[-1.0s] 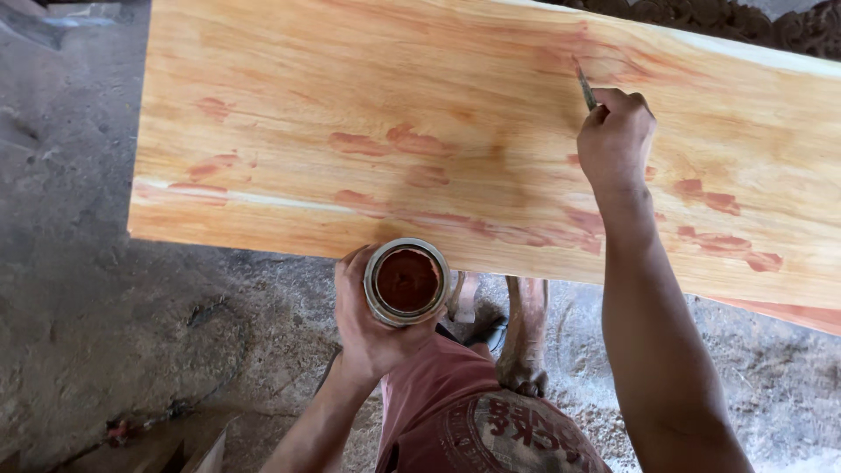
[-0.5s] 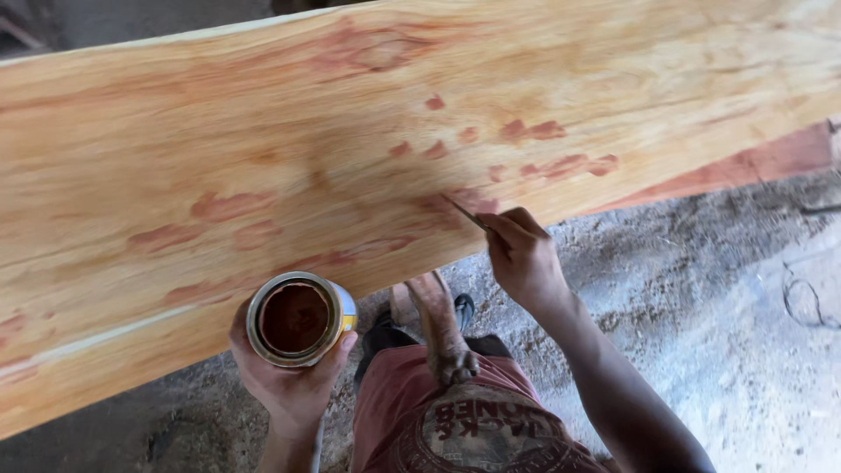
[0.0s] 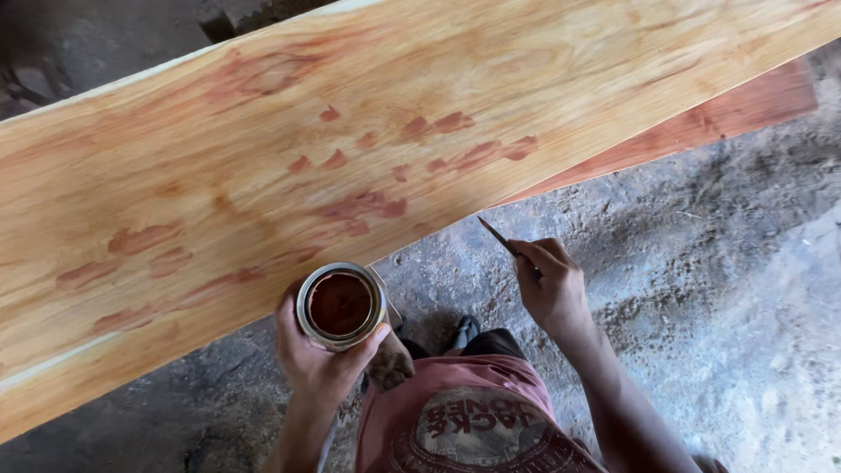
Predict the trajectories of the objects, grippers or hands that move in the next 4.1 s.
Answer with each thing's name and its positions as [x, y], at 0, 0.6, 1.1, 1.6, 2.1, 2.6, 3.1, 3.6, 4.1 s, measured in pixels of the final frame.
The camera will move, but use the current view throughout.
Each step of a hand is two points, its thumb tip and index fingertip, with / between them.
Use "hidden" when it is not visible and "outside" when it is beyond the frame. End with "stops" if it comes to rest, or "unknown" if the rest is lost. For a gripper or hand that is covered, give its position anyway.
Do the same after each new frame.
open tin of reddish wood filler: [340, 305] [432, 258] [437, 194] [439, 194] [470, 177] [509, 148] [534, 146] [540, 143] [554, 93]
metal putty knife: [503, 242] [594, 206] [513, 53] [492, 40] [550, 71] [582, 3] [552, 40] [578, 11] [598, 22]
left hand: [382, 327]/[306, 283] [464, 279]/[406, 232] [459, 218]/[408, 159] [461, 219]/[413, 159] [494, 200]/[447, 137] [529, 178]/[486, 109] [552, 174]/[514, 107] [567, 174]/[522, 103] [573, 127]/[540, 49]
right hand: [522, 258]/[514, 243] [607, 223]/[604, 203] [527, 67]/[518, 53] [501, 53]/[482, 37] [566, 84]/[558, 71] [590, 19]/[587, 13] [578, 35]/[564, 27] [576, 39]/[563, 31] [620, 35]/[606, 20]

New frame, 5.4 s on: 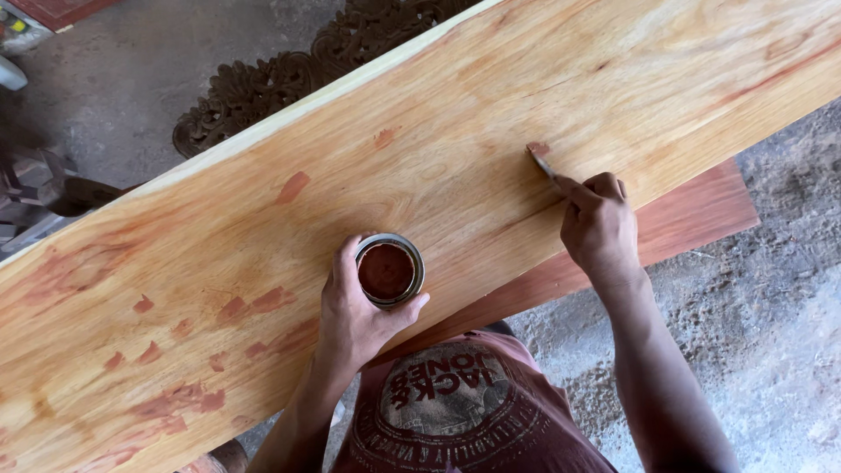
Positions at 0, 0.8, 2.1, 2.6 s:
open tin of reddish wood filler: [388, 269] [387, 268] [389, 269] [425, 280]
metal putty knife: [547, 169] [550, 157] [491, 254] [510, 280]
left hand: [422, 294]/[364, 233] [421, 294]/[362, 231] [416, 302]/[360, 234] [441, 319]/[403, 242]
right hand: [587, 190]/[572, 176] [562, 180]/[544, 162] [523, 283]/[500, 266] [556, 308]/[535, 281]

